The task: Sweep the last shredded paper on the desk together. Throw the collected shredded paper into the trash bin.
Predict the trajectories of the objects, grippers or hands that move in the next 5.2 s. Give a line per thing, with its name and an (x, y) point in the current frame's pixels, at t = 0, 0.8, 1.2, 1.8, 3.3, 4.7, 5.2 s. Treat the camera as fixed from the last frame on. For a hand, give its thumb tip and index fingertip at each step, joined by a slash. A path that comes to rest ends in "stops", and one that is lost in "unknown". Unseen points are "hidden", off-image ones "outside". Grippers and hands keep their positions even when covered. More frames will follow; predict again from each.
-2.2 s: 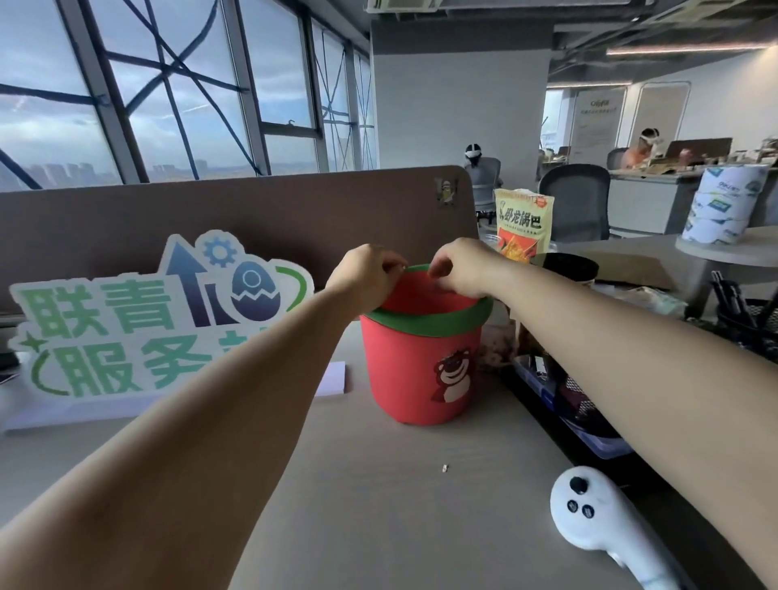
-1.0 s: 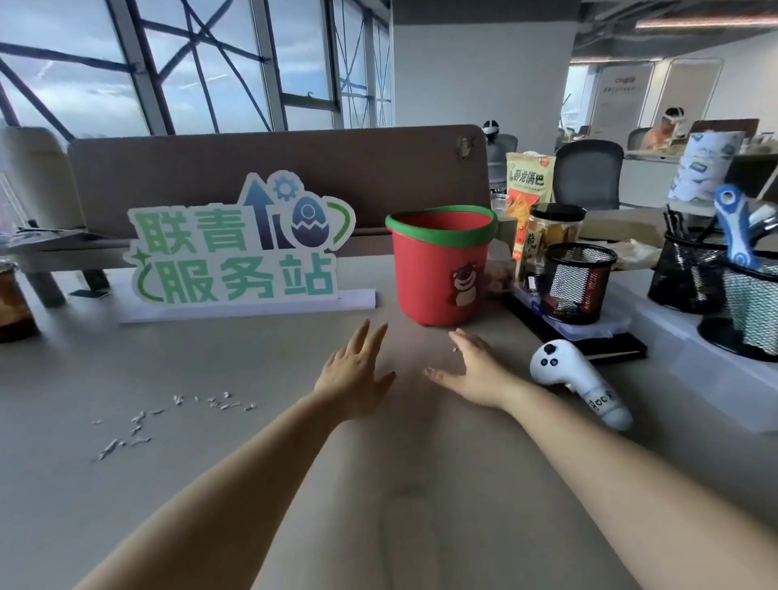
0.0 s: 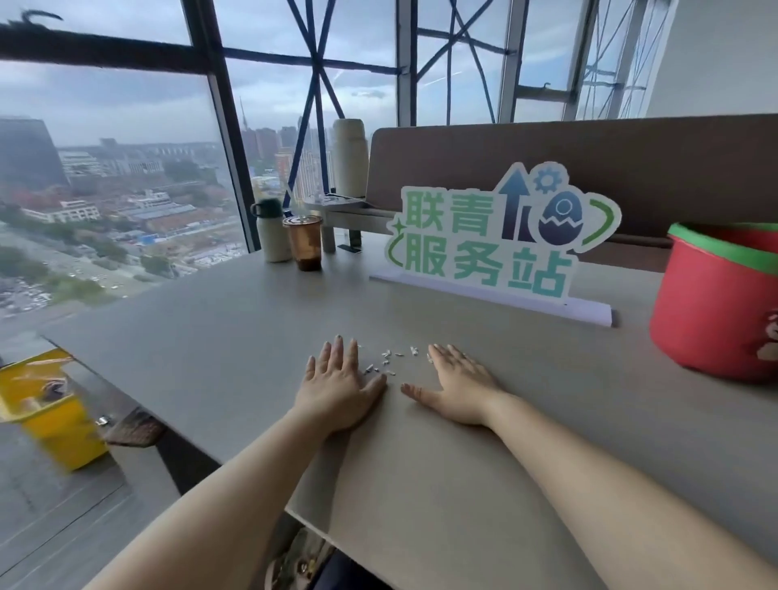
white shredded paper bits: (389, 361) (415, 358) (402, 363) (383, 369) hidden (649, 264) outside
left hand: (382, 372)/(352, 335) (402, 367)/(408, 354) (397, 366)/(402, 365) (391, 374)/(380, 349) (393, 366)/(391, 367) (610, 264)/(601, 268) (741, 212)/(739, 218)
right hand: (402, 386)/(430, 342) (422, 357)/(419, 358) (427, 362)/(421, 364) (431, 373)/(435, 353) (434, 368)/(436, 369) (661, 257)/(662, 264) outside

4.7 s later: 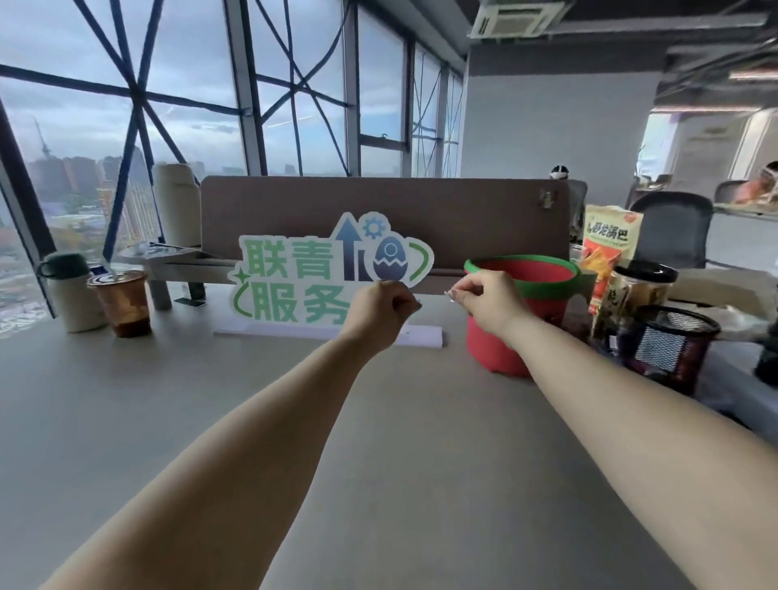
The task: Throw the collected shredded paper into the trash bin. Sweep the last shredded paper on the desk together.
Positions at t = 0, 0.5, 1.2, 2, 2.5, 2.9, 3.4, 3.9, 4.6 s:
white shredded paper bits: (450, 294) (534, 257) hidden hidden hidden hidden hidden hidden hidden
left hand: (416, 301)/(412, 305) (496, 251)/(496, 255) (496, 253)/(512, 256) (295, 403)/(297, 389) (212, 461)/(203, 448) (204, 455)/(199, 458) (206, 430)/(200, 439) (207, 450)/(206, 450) (195, 443)/(191, 448)
right hand: (450, 291)/(452, 297) (536, 252)/(537, 258) (551, 261)/(527, 259) (352, 409)/(355, 392) (297, 440)/(302, 434) (300, 432)/(303, 438) (250, 435)/(253, 436) (227, 446)/(226, 446) (231, 442)/(231, 446)

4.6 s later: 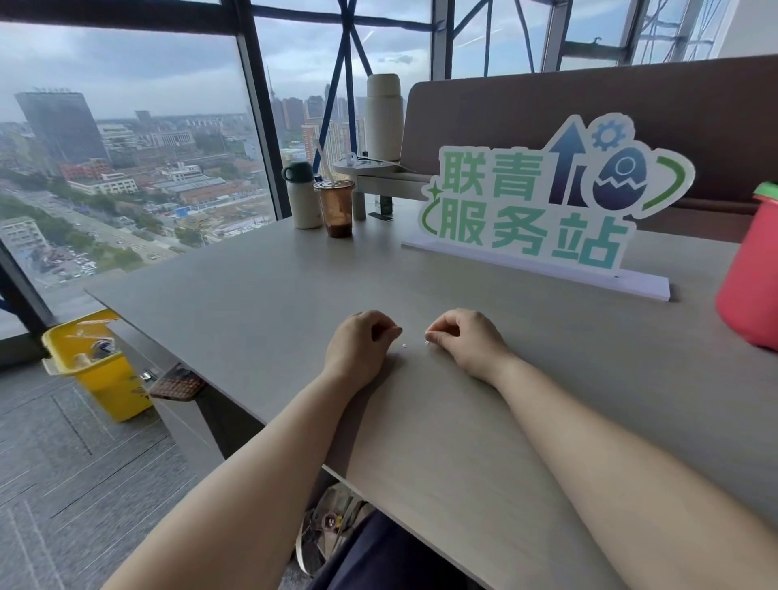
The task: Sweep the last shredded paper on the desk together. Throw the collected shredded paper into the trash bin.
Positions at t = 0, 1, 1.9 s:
left hand: (397, 328)/(393, 332) (401, 326)/(394, 329) outside
right hand: (426, 336)/(427, 340) (433, 327)/(434, 330) outside

